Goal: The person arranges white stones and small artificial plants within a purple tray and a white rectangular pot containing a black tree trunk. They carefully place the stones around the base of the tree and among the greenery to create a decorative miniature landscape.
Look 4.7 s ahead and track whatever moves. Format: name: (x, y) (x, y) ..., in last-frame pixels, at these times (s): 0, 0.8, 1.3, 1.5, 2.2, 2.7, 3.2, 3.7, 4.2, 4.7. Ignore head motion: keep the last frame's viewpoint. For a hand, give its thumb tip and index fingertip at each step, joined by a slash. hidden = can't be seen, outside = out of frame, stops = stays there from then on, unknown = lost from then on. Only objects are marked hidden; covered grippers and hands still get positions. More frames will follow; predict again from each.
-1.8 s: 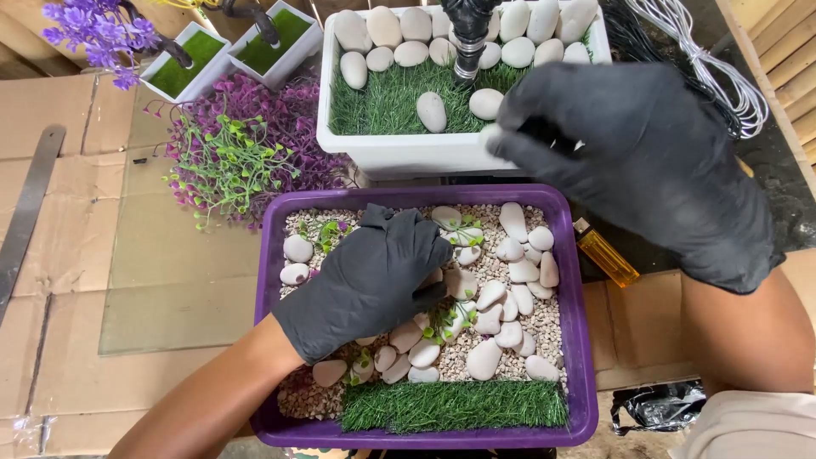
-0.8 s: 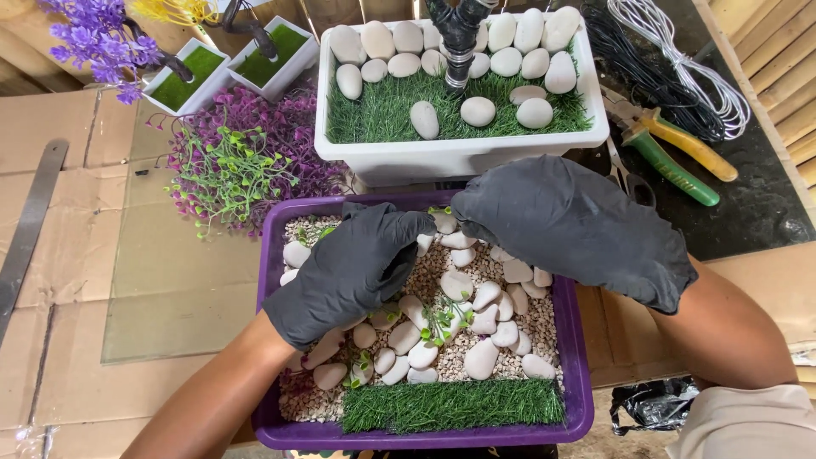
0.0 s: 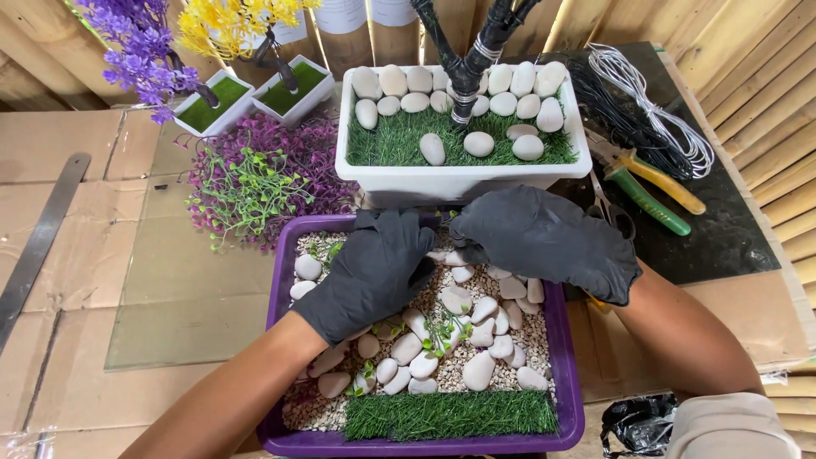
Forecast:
left hand: (432, 283)/(436, 224) (389, 284)/(411, 247) (412, 272)/(408, 266) (406, 271)/(410, 261) (417, 263)/(421, 259) (441, 312)/(448, 251) (400, 275)/(407, 291) (433, 300)/(426, 315) (429, 345)/(406, 347) (403, 324)/(385, 315)
right hand: (455, 260)/(458, 254) (455, 241)/(469, 256) (468, 143)/(464, 127) (473, 140)/(462, 125) (500, 284)/(499, 269) (505, 278)/(512, 274) (543, 318)/(494, 296) (523, 340)/(490, 330) (500, 322)/(500, 325) (483, 320)/(465, 298)

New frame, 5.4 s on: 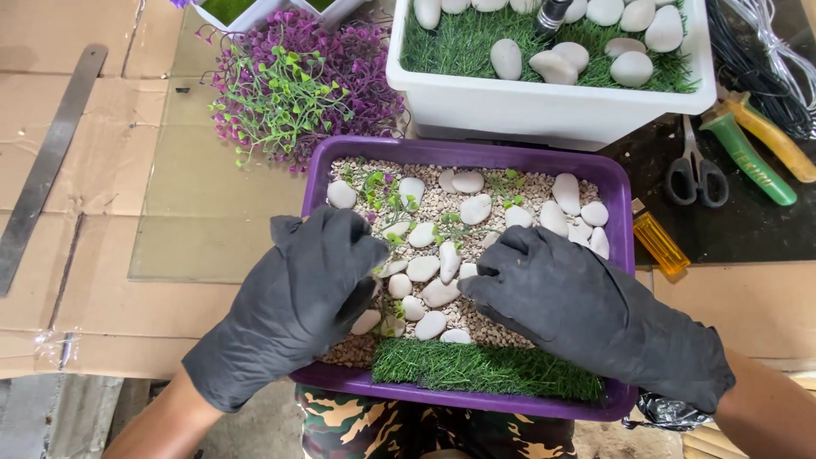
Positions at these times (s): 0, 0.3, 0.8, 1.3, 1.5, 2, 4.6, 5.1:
small white pebble: hidden hidden (420, 237) (458, 111) (482, 31) stops
oblong off-white stone: hidden hidden (352, 301) (373, 244) (397, 163) (447, 54) stops
small oblong white stone: hidden hidden hidden hidden hidden hidden (435, 175) (473, 43)
left hand: (363, 289)/(368, 259) (272, 281)/(302, 290) (301, 301)/(319, 296) (350, 264)/(352, 223) (367, 182)/(370, 142) (404, 54)/outside (256, 203)/(286, 200) (312, 225)/(307, 195)
right hand: (502, 285)/(479, 282) (462, 273)/(419, 277) (444, 275)/(413, 277) unknown

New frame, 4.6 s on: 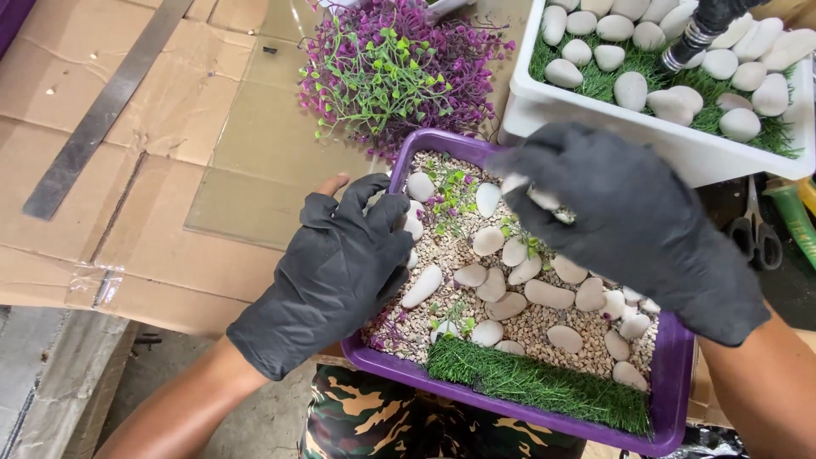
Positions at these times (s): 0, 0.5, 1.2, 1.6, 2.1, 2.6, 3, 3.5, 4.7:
small oblong white stone: (516, 185) (596, 64) stops
left hand: (344, 179)/(379, 182) (396, 212)/(396, 181) (629, 34)/(624, 10) outside outside (571, 39)/(572, 27) (572, 46)/(594, 23) (577, 30)/(589, 11) (565, 46)/outside
right hand: (518, 189)/(502, 160) (698, 28)/outside (672, 164)/(664, 159) (794, 65)/(784, 51) (610, 101)/(648, 37) (577, 126)/(622, 31) (579, 126)/(639, 33) (587, 122)/(631, 23) (578, 135)/(622, 29)

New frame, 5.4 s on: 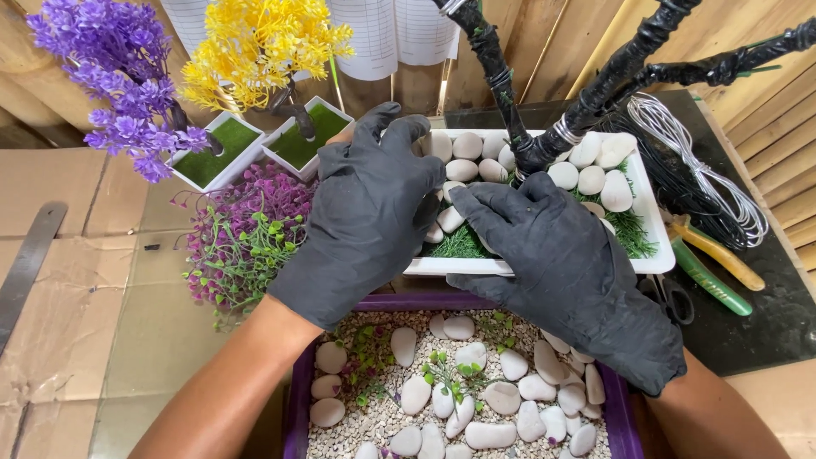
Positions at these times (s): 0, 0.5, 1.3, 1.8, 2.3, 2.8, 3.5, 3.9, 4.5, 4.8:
oblong off-white stone: (432, 232) (432, 232) (434, 235) (420, 226) (437, 238) (412, 244) stops
small oblong white stone: (451, 218) (451, 218) (455, 215) (453, 225) (433, 221) (413, 217) (415, 218) (416, 217) (419, 215) (422, 220)
left hand: (427, 199)/(423, 188) (436, 182)/(428, 158) (418, 199)/(407, 200) (426, 225)/(392, 222) (417, 223)/(414, 218) (398, 195)/(397, 208) (353, 177)/(360, 200) (386, 204)/(375, 202) (385, 205)/(383, 199) (375, 186)/(382, 218)
right hand: (461, 283)/(455, 189) (461, 286)/(453, 190) (456, 307)/(436, 219) (454, 310)/(438, 228) (485, 289)/(495, 208) (492, 282)/(503, 222) (494, 281)/(502, 231) (488, 284)/(506, 229) (480, 287)/(493, 233) (484, 281)/(496, 230)

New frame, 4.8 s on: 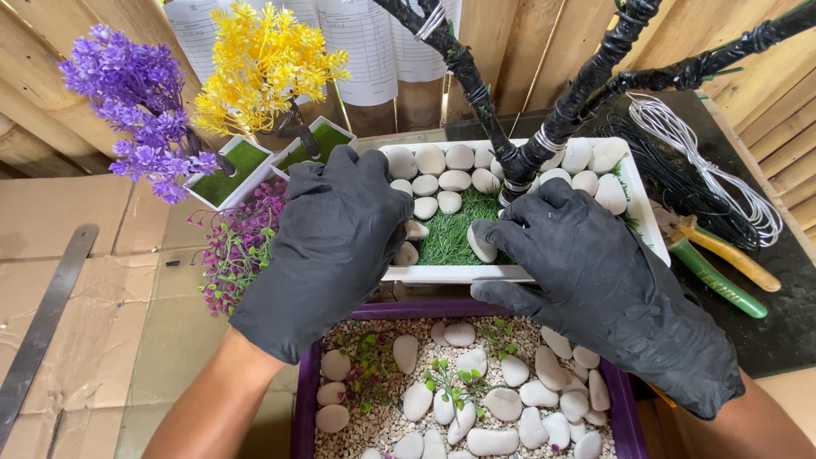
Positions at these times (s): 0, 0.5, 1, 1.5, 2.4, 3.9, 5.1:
oval white stone: (481, 240) (481, 240) hidden hidden hidden (471, 210) (477, 211)
left hand: (367, 200)/(375, 230) (386, 216)/(381, 235) (377, 208)/(371, 226) (397, 210)/(380, 218) (399, 219)/(379, 214) (406, 225)/(397, 215) (451, 254)/(480, 224)
right hand: (477, 288)/(487, 237) (475, 287)/(489, 238) (450, 300)/(435, 229) (449, 310)/(427, 233) (435, 321)/(418, 227) (462, 321)/(475, 222) (494, 302)/(496, 226)

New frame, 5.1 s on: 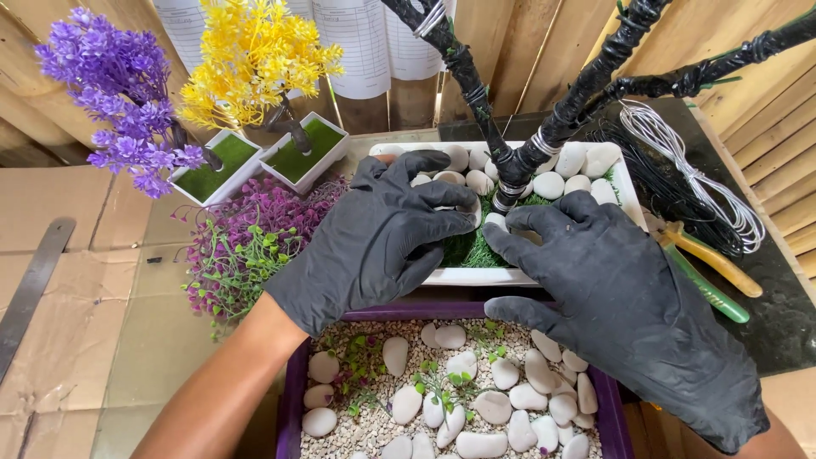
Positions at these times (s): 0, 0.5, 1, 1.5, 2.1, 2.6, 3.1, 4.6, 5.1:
left hand: (447, 257)/(475, 227) (447, 256)/(483, 226) (449, 259)/(482, 223) (445, 251)/(480, 216) (441, 255)/(478, 216) (394, 216)/(426, 211) (402, 279)/(409, 248) (404, 281)/(387, 249) (418, 286)/(383, 250)
right hand: (488, 305)/(491, 229) (487, 303)/(496, 223) (483, 302)/(497, 231) (487, 308)/(487, 257) (490, 299)/(494, 228) (527, 289)/(541, 254) (526, 279)/(514, 246) (501, 293)/(526, 255) (501, 299)/(514, 246)

